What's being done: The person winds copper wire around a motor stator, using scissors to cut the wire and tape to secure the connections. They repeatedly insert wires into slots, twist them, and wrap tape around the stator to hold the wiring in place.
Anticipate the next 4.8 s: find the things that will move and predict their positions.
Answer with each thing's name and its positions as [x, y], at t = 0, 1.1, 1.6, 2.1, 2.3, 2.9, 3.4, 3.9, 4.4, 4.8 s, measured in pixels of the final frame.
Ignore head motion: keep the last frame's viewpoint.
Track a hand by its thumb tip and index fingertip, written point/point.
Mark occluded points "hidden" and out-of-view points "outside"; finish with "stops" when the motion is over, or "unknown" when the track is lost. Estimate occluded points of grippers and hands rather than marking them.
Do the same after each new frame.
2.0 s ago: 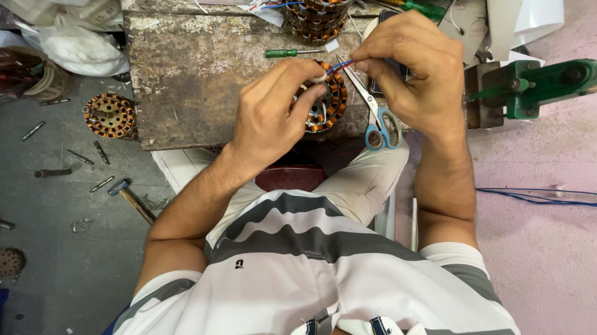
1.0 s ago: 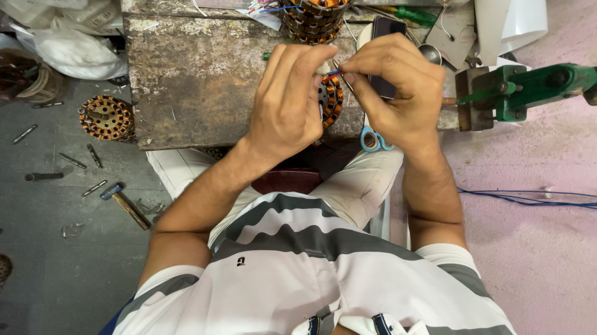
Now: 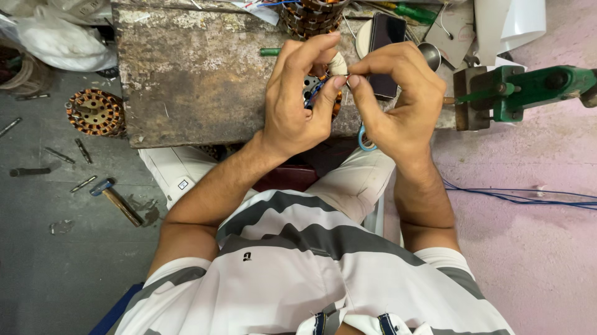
red and blue lead wires: [322, 86] [361, 81] [353, 90] [345, 99] [345, 106] [347, 110] [347, 112] [346, 102] [340, 101] hidden
left hand: [342, 74]/[329, 35] [343, 90]/[355, 72] [344, 98]/[355, 86] [332, 103]/[337, 85] [334, 105]/[338, 88] [335, 109]/[337, 95] [335, 110]/[337, 97] [332, 106]/[335, 93] [326, 104]/[330, 92] [326, 102]/[330, 90]
right hand: [354, 74]/[360, 73] [366, 81]/[375, 72] [405, 50]/[397, 40] outside outside outside outside outside outside outside

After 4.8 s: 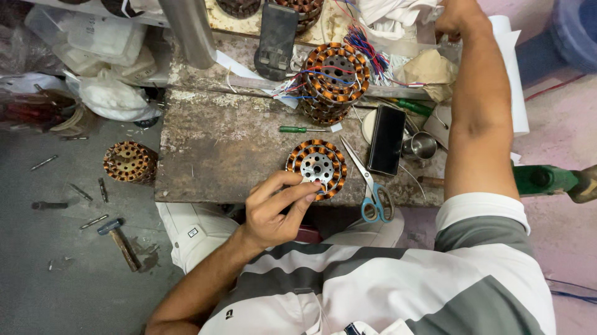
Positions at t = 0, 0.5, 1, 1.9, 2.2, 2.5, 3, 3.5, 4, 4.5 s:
copper-wound motor stator: [316, 168] [316, 168] [297, 155] [301, 159] [308, 160] stops
red and blue lead wires: hidden hidden hidden [294, 172] [314, 170] [333, 176] [334, 172] [340, 176] stops
small pink plastic piece: hidden hidden hidden hidden hidden hidden [354, 176] [345, 176] stops
left hand: [311, 192]/[314, 184] [310, 192]/[312, 184] [294, 193]/[295, 183] [288, 172]/[289, 165] [304, 171]/[305, 163] [327, 180]/[328, 171] [327, 172]/[330, 166] [331, 177]/[336, 169] [332, 177]/[335, 171] [329, 181]/[337, 173]

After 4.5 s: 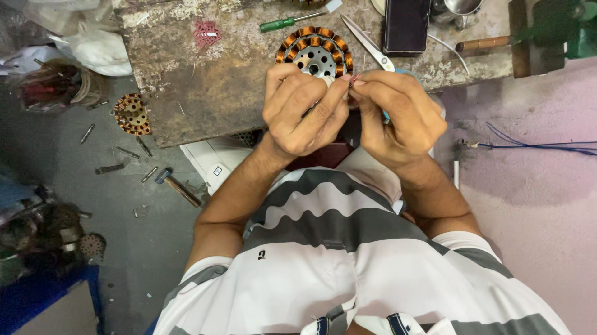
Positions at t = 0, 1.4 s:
red and blue lead wires: [352, 81] [365, 94]
small pink plastic piece: [355, 80] [365, 98]
left hand: [340, 89]/[345, 75] [357, 96]/[367, 76]
right hand: [355, 83]/[363, 82] [373, 92]/[383, 84]

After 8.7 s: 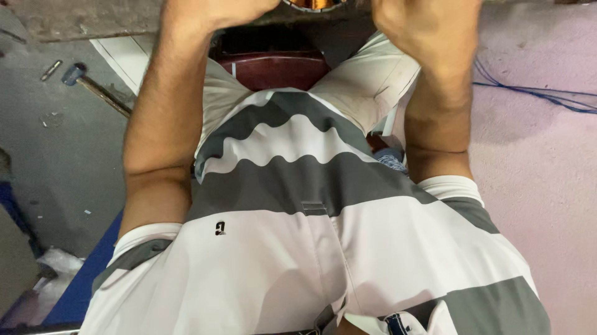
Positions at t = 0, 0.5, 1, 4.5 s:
red and blue lead wires: hidden hidden outside [354, 42]

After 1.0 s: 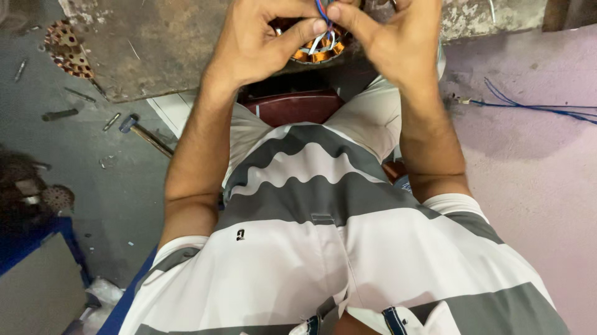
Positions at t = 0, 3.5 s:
red and blue lead wires: [323, 11] [341, 72]

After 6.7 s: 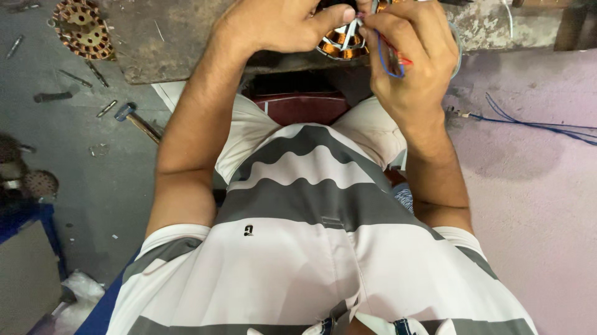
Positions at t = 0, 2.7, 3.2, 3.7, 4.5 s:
copper-wound motor stator: hidden [349, 22] [350, 12] [355, 11] [354, 16]
red and blue lead wires: [389, 54] hidden hidden outside outside
right hand: [367, 30]/[371, 24] [341, 62]/[352, 19] [332, 64]/[352, 22] [343, 58]/[352, 43] [329, 65]/[356, 26]

